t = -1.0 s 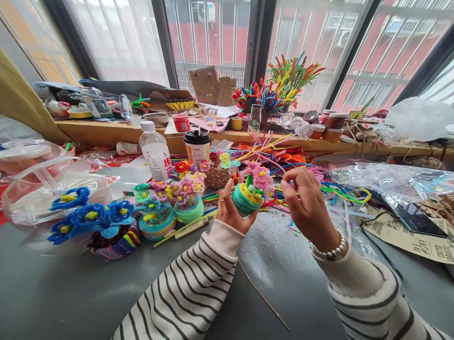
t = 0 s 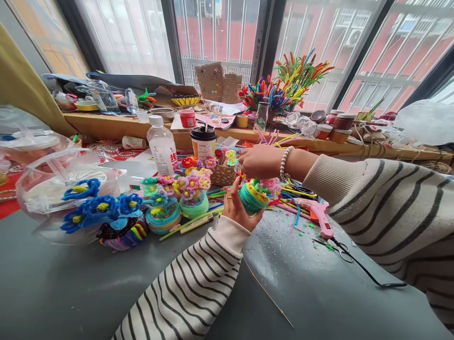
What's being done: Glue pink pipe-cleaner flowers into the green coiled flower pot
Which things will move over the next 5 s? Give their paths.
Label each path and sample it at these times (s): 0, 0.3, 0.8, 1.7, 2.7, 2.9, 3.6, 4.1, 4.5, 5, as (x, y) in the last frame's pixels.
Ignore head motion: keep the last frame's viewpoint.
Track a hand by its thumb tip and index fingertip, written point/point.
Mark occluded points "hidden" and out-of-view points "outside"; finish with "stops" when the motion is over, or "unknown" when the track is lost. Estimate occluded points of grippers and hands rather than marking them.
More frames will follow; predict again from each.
right hand: (248, 176)/(251, 175) (251, 176)/(250, 175) (252, 174)/(250, 176) (248, 177)/(249, 178) (250, 180)/(249, 178) (248, 178)/(249, 177) (253, 182)/(249, 200) (245, 180)/(252, 180) (246, 176)/(248, 176) (263, 153)/(265, 158)

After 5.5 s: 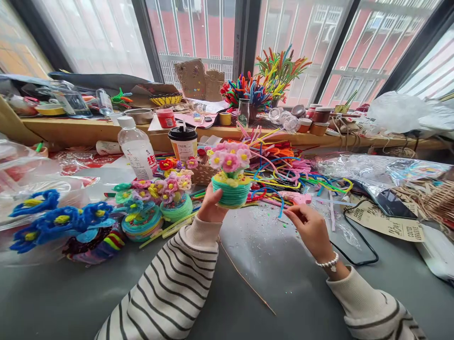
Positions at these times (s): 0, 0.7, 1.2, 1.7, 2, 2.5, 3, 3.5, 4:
green coiled pot with pink pipe-cleaner flowers: (231, 178) (216, 176) (215, 177) (216, 176) (219, 178) (230, 182) stops
left hand: (220, 189)/(226, 176) (197, 183)/(216, 175) (196, 182)/(217, 177) (199, 183)/(216, 177) (201, 184)/(217, 176) (213, 192)/(228, 180) stops
right hand: (287, 213)/(287, 217) (278, 202)/(268, 202) (274, 209)/(260, 204) (271, 210)/(259, 206) (274, 204)/(262, 200) (269, 194)/(268, 196) (264, 205)/(262, 210) (265, 205)/(261, 206) (269, 215)/(259, 210)

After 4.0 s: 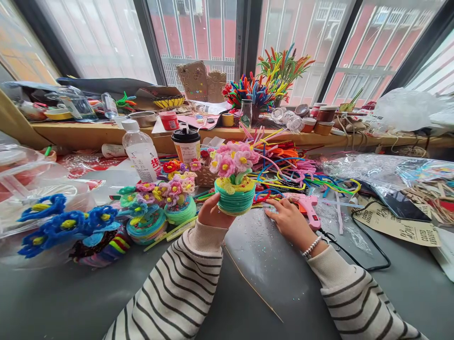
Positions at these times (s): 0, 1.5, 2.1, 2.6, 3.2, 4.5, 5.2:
green coiled pot with pink pipe-cleaner flowers: (235, 183) (237, 186) (235, 189) (228, 188) (232, 179) (256, 194) (252, 192)
left hand: (219, 193)/(230, 179) (225, 192)/(236, 179) (219, 203)/(235, 184) (204, 194)/(233, 184) (233, 192)/(229, 181) (261, 230)/(247, 189) (257, 225)/(241, 190)
right hand: (275, 216)/(264, 212) (247, 176)/(247, 176) (280, 161)/(280, 157) (241, 212)/(239, 177) (247, 198)/(240, 179) (259, 216)/(261, 187) (255, 214)/(255, 194)

